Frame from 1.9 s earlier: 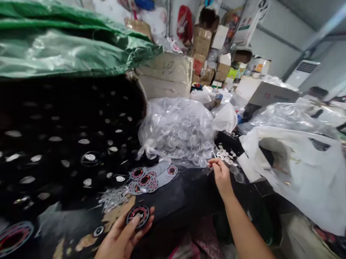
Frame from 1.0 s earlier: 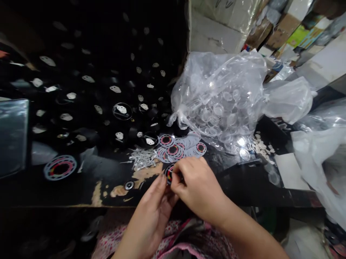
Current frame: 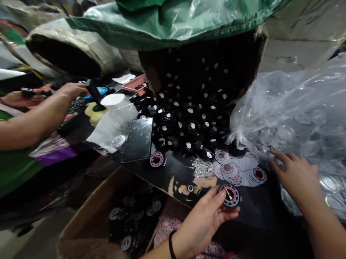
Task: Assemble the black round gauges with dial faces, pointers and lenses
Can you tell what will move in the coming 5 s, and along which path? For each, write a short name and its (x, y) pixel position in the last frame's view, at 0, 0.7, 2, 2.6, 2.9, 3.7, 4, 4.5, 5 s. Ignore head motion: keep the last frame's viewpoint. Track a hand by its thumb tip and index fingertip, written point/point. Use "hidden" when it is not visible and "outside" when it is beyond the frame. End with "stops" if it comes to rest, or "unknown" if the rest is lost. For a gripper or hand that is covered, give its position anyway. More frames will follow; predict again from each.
black round gauge housing: (208, 154) (208, 154) hidden (202, 188) (203, 188) (203, 185) (199, 184) (215, 190) (217, 195)
grey and red dial face: hidden hidden hidden hidden (232, 169) (224, 187) (225, 184) (220, 191) (221, 196)
left hand: (227, 188)/(232, 189) (230, 185)/(233, 188) (170, 207)/(173, 197) (200, 185)/(201, 176) (198, 180)/(205, 177) (196, 179)/(208, 176) (196, 179)/(206, 174) (213, 190)/(215, 179) (220, 196)/(218, 186)
right hand: (271, 159)/(270, 152) (273, 157)/(271, 152) (212, 159)/(206, 146) (215, 185)/(214, 168) (228, 167)/(232, 160) (228, 181)/(218, 173) (229, 183)/(229, 181) (222, 186)/(226, 186) (221, 190)/(227, 191)

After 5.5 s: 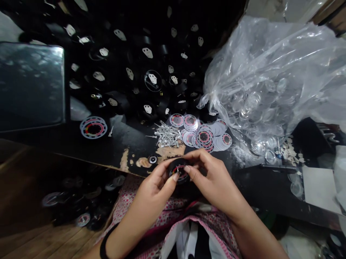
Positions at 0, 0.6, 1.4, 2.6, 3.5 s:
black round gauge housing: (180, 170) (161, 149) (145, 155) (180, 154) hidden
grey and red dial face: (180, 172) (161, 148) (145, 154) (182, 155) hidden
left hand: (180, 168)/(181, 159) (159, 146)/(162, 140) (146, 153)/(149, 148) (182, 157)/(180, 147) unknown
right hand: (184, 165)/(181, 159) (180, 140)/(182, 143) (183, 146)/(184, 147) (188, 157)/(187, 163) (211, 165)/(220, 177)

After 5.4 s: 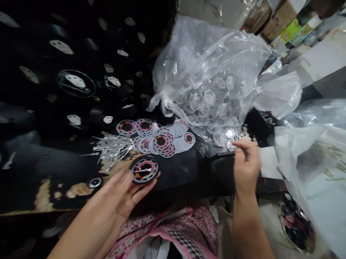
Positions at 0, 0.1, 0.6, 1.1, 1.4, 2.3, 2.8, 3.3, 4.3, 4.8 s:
black round gauge housing: (144, 170) (151, 167) (146, 168) (146, 170) (145, 168) (142, 177) (134, 182) hidden hidden hidden
black round gauge housing: (74, 120) (74, 120) (74, 120) (74, 120) (74, 120) (74, 120) (74, 120) (74, 120) (118, 186) (108, 172)
grey and red dial face: (144, 170) (152, 167) (146, 169) (147, 170) (145, 168) hidden hidden hidden hidden hidden
grey and red dial face: hidden hidden hidden hidden hidden hidden hidden hidden (160, 141) (139, 163)
small white pointer needle: (145, 170) (151, 167) (149, 169) (146, 170) (145, 168) hidden hidden hidden hidden hidden
clear round plastic lens: hidden hidden hidden hidden (195, 117) (143, 176) hidden hidden hidden hidden
left hand: (135, 167)/(143, 157) (139, 166)/(147, 156) (137, 166)/(146, 161) (136, 167)/(140, 157) (135, 166)/(142, 157) (153, 177)/(153, 163) (148, 183)/(150, 167) (33, 200)/(24, 164) (126, 189)/(122, 170) (73, 165)/(106, 156)
right hand: (233, 149)/(228, 146) (205, 158)/(199, 155) (147, 166)/(151, 170) (189, 118)/(192, 114) (194, 118)/(193, 113) (139, 146)/(147, 165) (113, 169)/(142, 175) (115, 173)/(120, 183) (152, 151)/(155, 136) (146, 160)/(134, 148)

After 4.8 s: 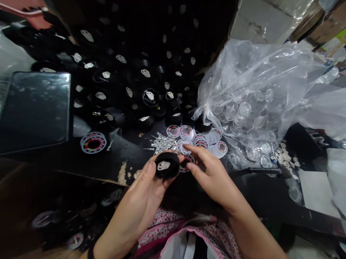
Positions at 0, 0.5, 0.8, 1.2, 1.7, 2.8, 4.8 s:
black round gauge housing: (167, 165) (179, 166) (181, 168) (154, 177) (139, 171) (176, 167) (202, 179)
grey and red dial face: (186, 163) (183, 167) (184, 169) (154, 177) (138, 171) (178, 168) (202, 179)
small white pointer needle: hidden hidden hidden hidden hidden (179, 170) (201, 178)
thin black pressing tool: (262, 170) (262, 170) (262, 170) (262, 170) (262, 170) (262, 170) (210, 182)
left hand: (152, 156)/(167, 153) (175, 167)/(177, 155) (179, 172)/(181, 157) (154, 179)/(156, 167) (140, 168)/(142, 159) (179, 169)/(178, 161) (199, 174)/(203, 173)
right hand: (191, 162)/(183, 150) (185, 161)/(188, 161) (184, 164)/(192, 163) (179, 160)/(176, 159) (170, 152)/(172, 154) (183, 169)/(184, 176) (220, 184)/(217, 199)

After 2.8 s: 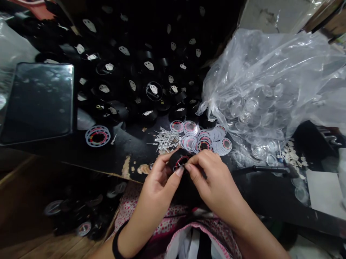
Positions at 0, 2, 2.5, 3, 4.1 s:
black round gauge housing: (180, 162) (206, 176) (206, 173) (201, 169) (202, 165)
grey and red dial face: (182, 163) (206, 176) (206, 173) (201, 169) (202, 166)
small white pointer needle: (183, 165) (205, 174) (205, 173) (200, 168) (202, 166)
thin black pressing tool: (268, 170) (215, 178) (232, 172) (269, 170) (269, 170)
left hand: (183, 164)/(182, 156) (203, 170)/(208, 169) (203, 169)/(208, 169) (195, 164)/(198, 157) (199, 164)/(193, 156)
right hand: (188, 164)/(188, 172) (226, 181)/(222, 196) (268, 175)/(257, 186) (289, 166)/(281, 162) (244, 119)/(246, 108)

